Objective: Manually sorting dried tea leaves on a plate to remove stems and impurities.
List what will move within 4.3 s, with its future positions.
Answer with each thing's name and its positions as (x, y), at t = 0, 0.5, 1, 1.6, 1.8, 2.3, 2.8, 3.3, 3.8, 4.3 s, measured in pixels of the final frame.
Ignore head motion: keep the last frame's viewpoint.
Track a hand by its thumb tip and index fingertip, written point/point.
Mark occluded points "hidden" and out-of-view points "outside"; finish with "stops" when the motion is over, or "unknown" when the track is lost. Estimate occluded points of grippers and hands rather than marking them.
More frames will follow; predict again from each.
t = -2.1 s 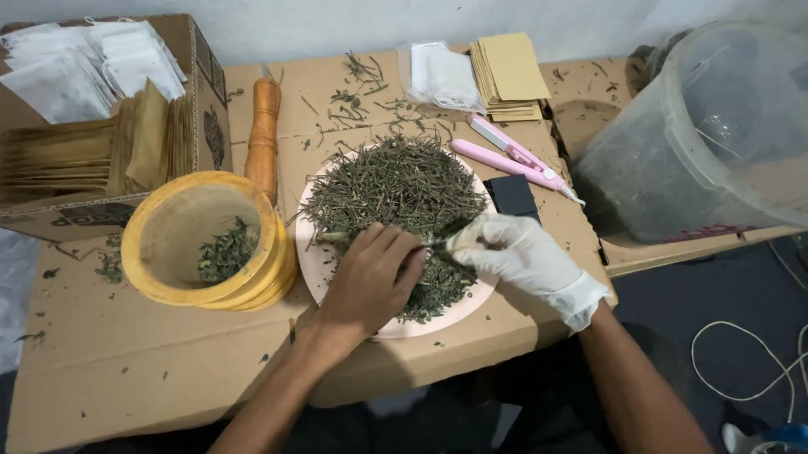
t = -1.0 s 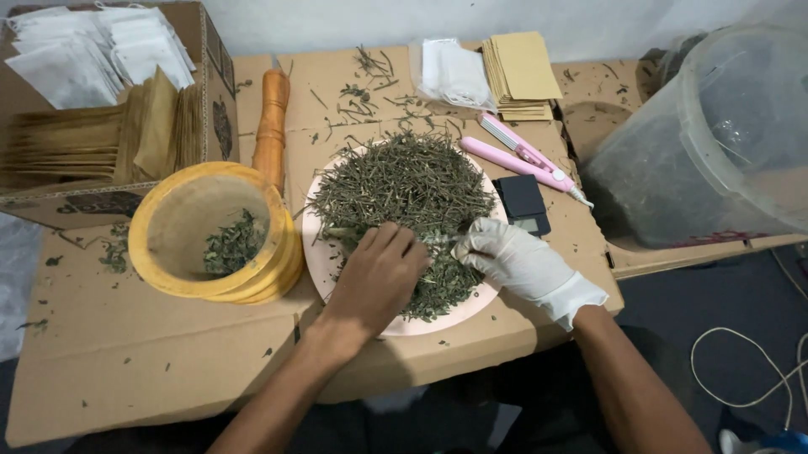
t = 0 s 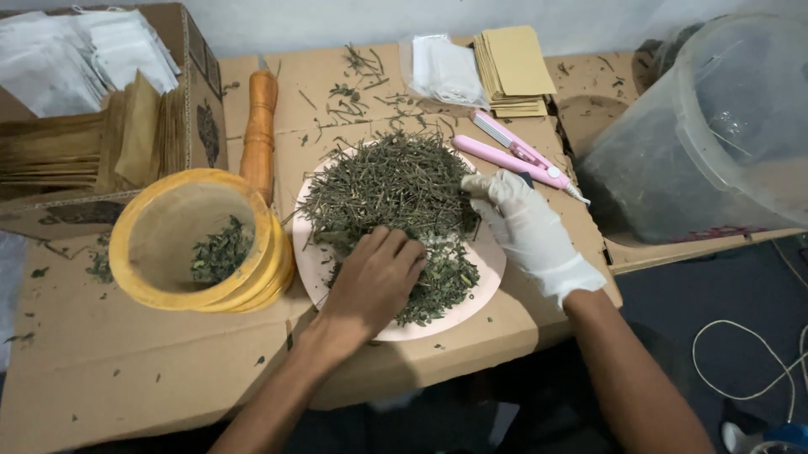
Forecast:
left hand: (423, 264)/(415, 261) (421, 275)/(413, 276) (417, 270)/(413, 271) (417, 284)/(436, 271) (418, 276)/(438, 270) (417, 269)/(425, 263) (432, 263)/(420, 261) (421, 278)/(419, 276) (422, 271)/(423, 266) (429, 275)/(431, 264)
right hand: (469, 206)/(466, 193) (439, 273)/(438, 266) (441, 262)/(440, 259) (460, 251)/(466, 246) (461, 250)/(466, 246) (430, 275)/(432, 261) (471, 209)/(477, 189) (445, 270)/(443, 269) (445, 264)/(444, 257) (448, 278)/(451, 267)

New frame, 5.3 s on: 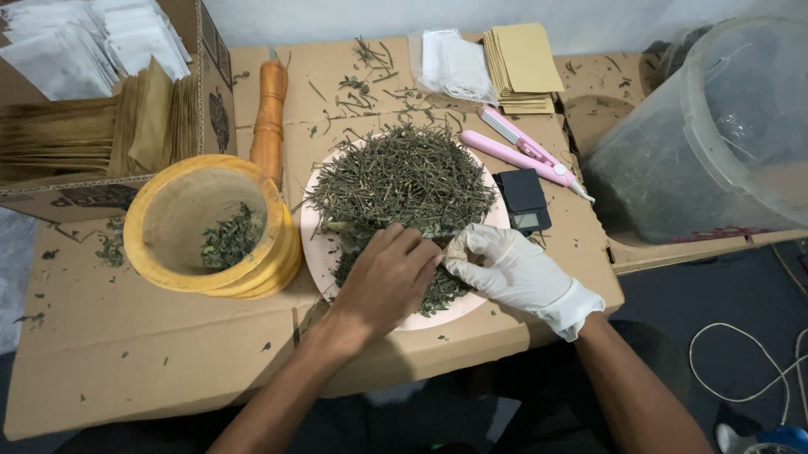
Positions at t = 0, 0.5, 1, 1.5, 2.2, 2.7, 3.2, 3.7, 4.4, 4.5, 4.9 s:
small pile of dried tea leaves: (425, 279) (424, 278) (425, 277) (430, 274) (426, 276) (423, 278) (424, 277) (418, 274) (422, 274) (423, 274) (410, 272)
left hand: (435, 261)/(432, 265) (434, 255)/(431, 253) (439, 254)/(438, 245) (439, 255)/(433, 233) (430, 267)/(426, 264) (435, 271)/(434, 266) (438, 266)/(434, 265) (441, 279)/(437, 271) (431, 273)/(426, 276) (431, 275)/(429, 276) (450, 282)/(446, 278)
right hand: (448, 264)/(454, 263) (450, 262)/(452, 260) (449, 269)/(442, 259) (486, 201)/(487, 192) (454, 274)/(452, 270) (451, 270)/(456, 266) (447, 259)/(448, 258) (464, 262)/(469, 258) (471, 285)/(462, 272) (474, 289)/(466, 276) (472, 274)/(458, 264)

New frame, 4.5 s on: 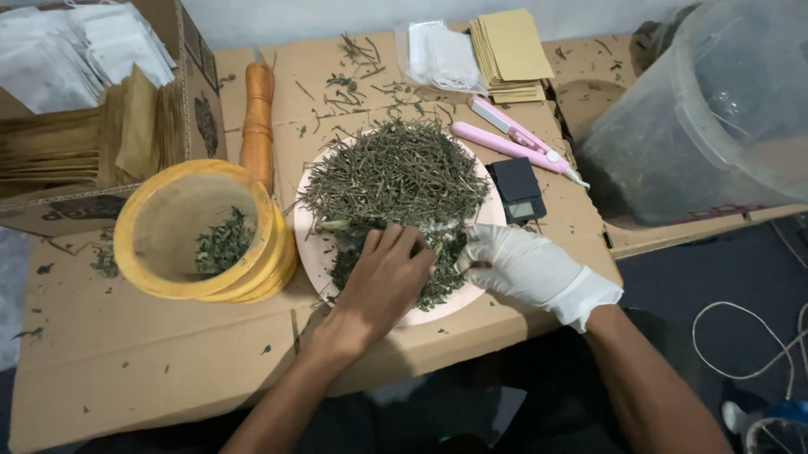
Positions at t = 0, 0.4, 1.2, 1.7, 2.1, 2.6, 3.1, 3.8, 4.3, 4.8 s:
left hand: (427, 271)/(425, 272) (446, 276)/(442, 273) (420, 257)/(409, 258) (442, 270)/(437, 269) (441, 259)/(436, 261) (438, 253)/(429, 255) (420, 261)/(415, 259) (416, 265)/(412, 262) (424, 253)/(428, 242) (437, 250)/(434, 242)
right hand: (472, 282)/(463, 269) (468, 268)/(453, 258) (478, 204)/(476, 195) (450, 269)/(440, 258) (450, 269)/(446, 249) (464, 225)/(467, 221) (456, 246)/(452, 238) (436, 272)/(429, 263) (448, 241)/(447, 225) (446, 246)/(447, 230)

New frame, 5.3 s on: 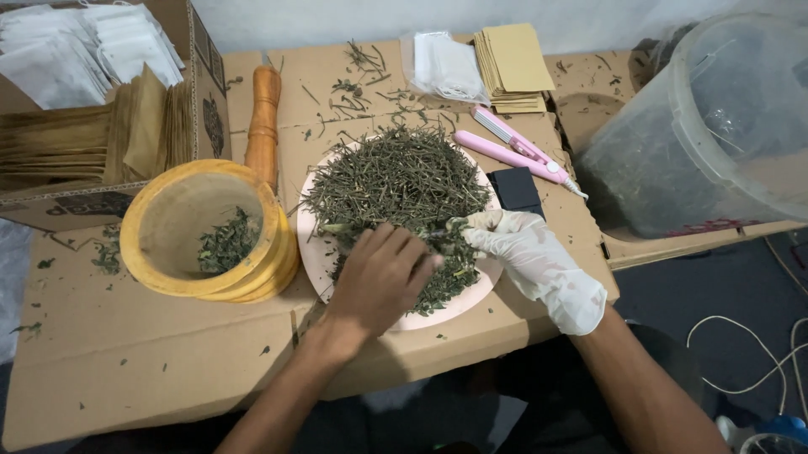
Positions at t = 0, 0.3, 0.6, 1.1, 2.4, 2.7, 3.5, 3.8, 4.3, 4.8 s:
left hand: (439, 260)/(426, 260) (456, 274)/(444, 273) (447, 267)/(434, 271) (432, 268)/(420, 268) (404, 255)/(408, 245) (423, 270)/(422, 263) (398, 278)/(420, 266) (405, 270)/(428, 261) (432, 261)/(447, 259) (429, 263)/(424, 262)
right hand: (453, 234)/(457, 223) (448, 229)/(451, 219) (453, 226)/(459, 215) (476, 214)/(479, 205) (370, 195)/(355, 189) (449, 280)/(450, 269) (446, 271)/(447, 267) (445, 262)/(446, 258) (453, 260)/(451, 260) (485, 193)/(488, 192)

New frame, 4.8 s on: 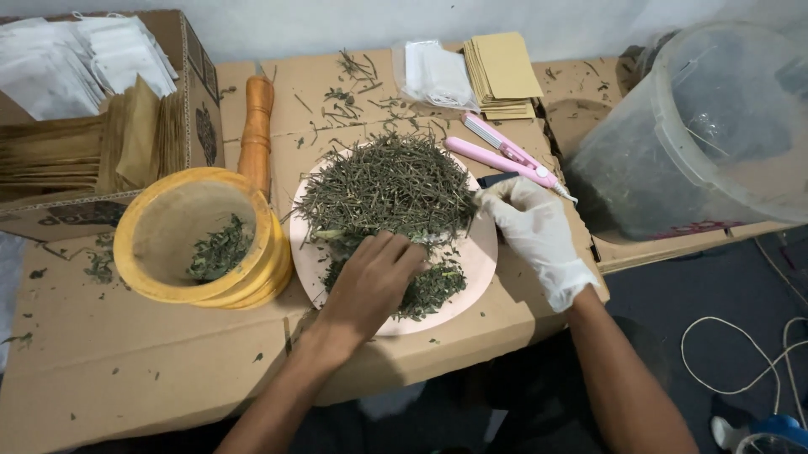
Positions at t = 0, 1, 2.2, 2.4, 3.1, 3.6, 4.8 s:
left hand: (422, 268)/(417, 267) (411, 262)/(402, 269) (411, 259)/(406, 263) (418, 257)/(426, 242) (412, 263)/(420, 268) (418, 262)/(427, 259) (409, 263)/(401, 260)
right hand: (477, 198)/(479, 197) (442, 254)/(443, 248) (447, 255)/(452, 254) (443, 256)/(447, 252) (438, 256)/(439, 257) (435, 256)/(436, 257) (459, 238)/(459, 234)

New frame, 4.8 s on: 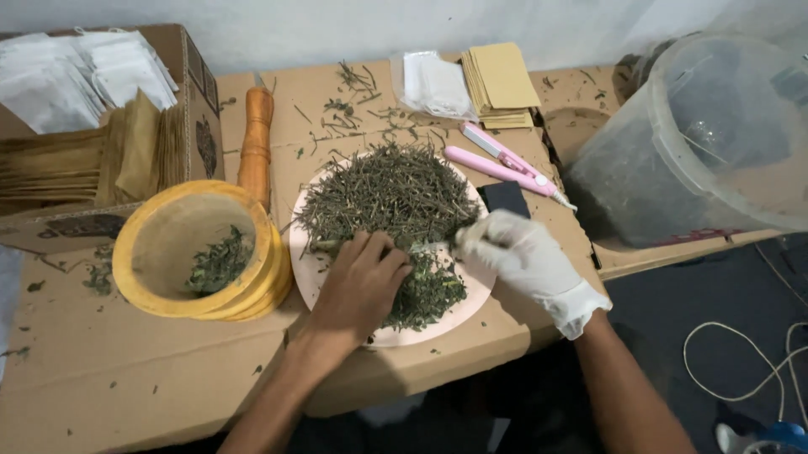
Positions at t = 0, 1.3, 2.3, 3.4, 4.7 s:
small pile of dried tea leaves: (417, 290) (409, 291) (388, 297) (412, 290) (411, 293)
left hand: (409, 271)/(401, 269) (419, 282)/(413, 285) (421, 276)/(413, 269) (396, 291)/(394, 296) (418, 277)/(415, 275)
right hand: (459, 247)/(459, 243) (430, 282)/(428, 279) (193, 215)/(174, 202) (433, 294)/(434, 288) (425, 283)/(430, 279)

